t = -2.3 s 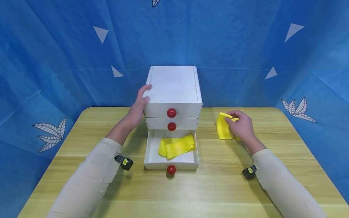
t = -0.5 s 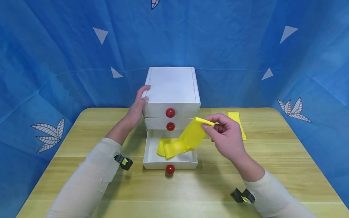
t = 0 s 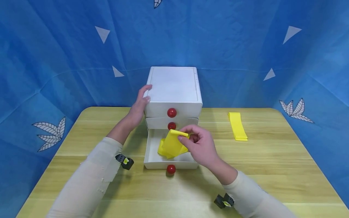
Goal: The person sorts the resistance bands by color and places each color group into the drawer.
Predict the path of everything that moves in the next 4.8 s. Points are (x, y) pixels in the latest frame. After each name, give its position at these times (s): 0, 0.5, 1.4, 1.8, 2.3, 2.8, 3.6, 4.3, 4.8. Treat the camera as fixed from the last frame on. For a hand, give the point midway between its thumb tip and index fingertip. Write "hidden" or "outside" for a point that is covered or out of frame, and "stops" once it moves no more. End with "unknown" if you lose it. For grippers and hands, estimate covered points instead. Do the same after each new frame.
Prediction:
yellow resistance band: (174, 144) (161, 150) (171, 148) stops
right hand: (180, 135) (166, 142) (187, 141) (208, 138) (231, 134) (240, 128) (241, 118) (239, 112) (237, 114)

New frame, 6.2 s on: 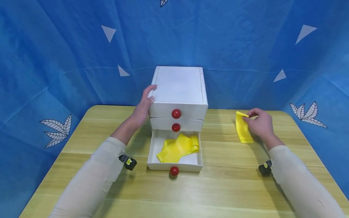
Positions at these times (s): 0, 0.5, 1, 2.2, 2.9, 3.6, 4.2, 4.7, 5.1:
yellow resistance band: (243, 128) (240, 120) (238, 110) (195, 139) (160, 151) (171, 153) (172, 149) stops
right hand: (246, 117) (246, 111) (248, 105) (211, 128) (174, 142) (184, 142) (202, 142) (197, 160) (181, 173)

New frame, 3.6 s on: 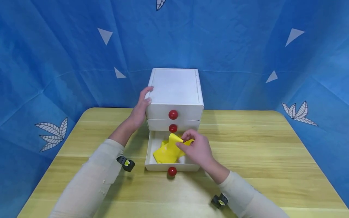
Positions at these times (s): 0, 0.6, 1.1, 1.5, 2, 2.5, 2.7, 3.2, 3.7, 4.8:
white drawer with red knob: (172, 153) (172, 153) (172, 153) (172, 153) (172, 153) (172, 147) (173, 145) (173, 140) (172, 137) (172, 136)
right hand: (181, 142) (199, 141) (194, 159) (178, 172) (174, 171) (174, 165) (174, 161) (174, 154) (174, 147) (174, 140)

